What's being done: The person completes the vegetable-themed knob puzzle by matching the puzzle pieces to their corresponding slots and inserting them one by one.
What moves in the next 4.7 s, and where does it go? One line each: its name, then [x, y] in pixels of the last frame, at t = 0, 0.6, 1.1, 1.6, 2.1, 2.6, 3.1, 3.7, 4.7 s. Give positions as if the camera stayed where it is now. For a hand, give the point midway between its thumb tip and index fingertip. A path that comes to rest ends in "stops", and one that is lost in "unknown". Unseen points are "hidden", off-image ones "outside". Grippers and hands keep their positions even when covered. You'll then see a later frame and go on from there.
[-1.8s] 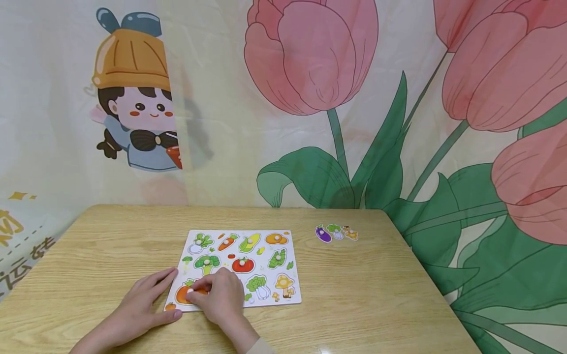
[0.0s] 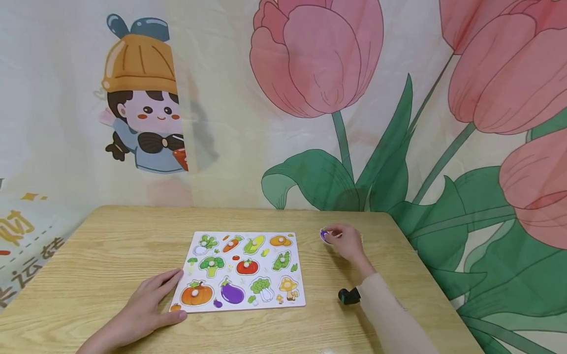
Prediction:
purple eggplant puzzle piece: [325, 235] [325, 235] [325, 238] [309, 242] [287, 260] [265, 279] [247, 288] [235, 289] [231, 289]
right hand: [309, 231] [311, 232] [310, 234] [293, 238] [273, 256] [250, 275] [233, 284] [222, 286] [217, 286]

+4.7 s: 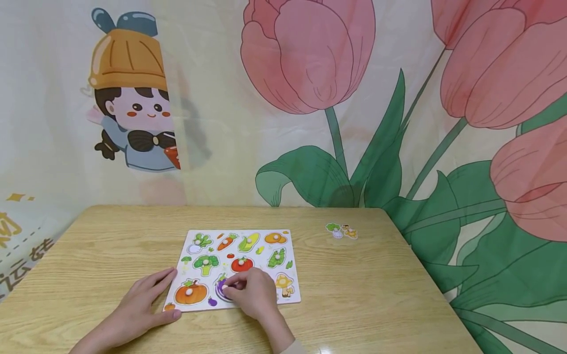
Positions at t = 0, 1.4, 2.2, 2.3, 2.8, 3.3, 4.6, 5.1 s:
right hand: [211, 285] [209, 286] [210, 287] [210, 287] [210, 287] [232, 275] [320, 229] [319, 230]

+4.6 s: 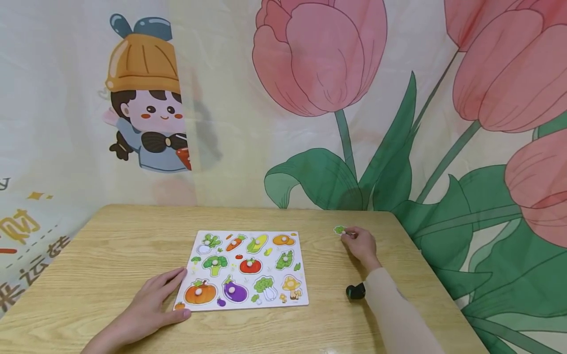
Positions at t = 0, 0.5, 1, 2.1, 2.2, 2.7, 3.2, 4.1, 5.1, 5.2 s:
green and white cabbage puzzle piece: [342, 232] [340, 234] [334, 235] [285, 271] [282, 272] [271, 281] [267, 285] stops
right hand: [328, 231] [327, 232] [320, 234] [272, 269] [269, 270] [259, 279] [255, 284] stops

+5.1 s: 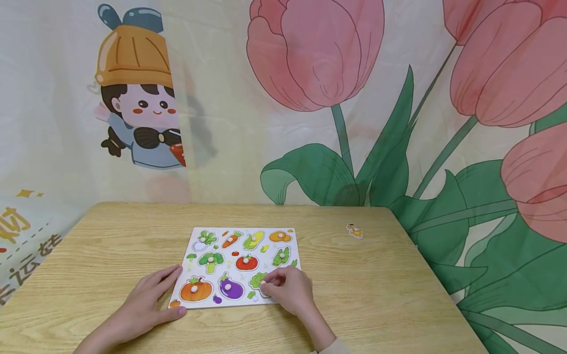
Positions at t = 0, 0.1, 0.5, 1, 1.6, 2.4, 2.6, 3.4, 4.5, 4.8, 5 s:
right hand: [249, 282] [249, 282] [249, 282] [249, 283] [249, 282] [257, 276] [276, 264] [339, 233] [340, 228] stops

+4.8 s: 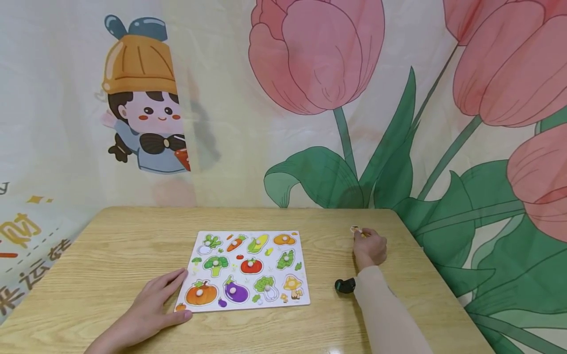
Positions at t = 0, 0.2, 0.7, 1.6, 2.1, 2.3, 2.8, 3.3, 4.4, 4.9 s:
yellow-orange mushroom puzzle piece: [357, 231] [357, 231] [354, 234] [307, 259] [294, 287] stops
right hand: [344, 230] [345, 231] [341, 231] [294, 254] [281, 280] stops

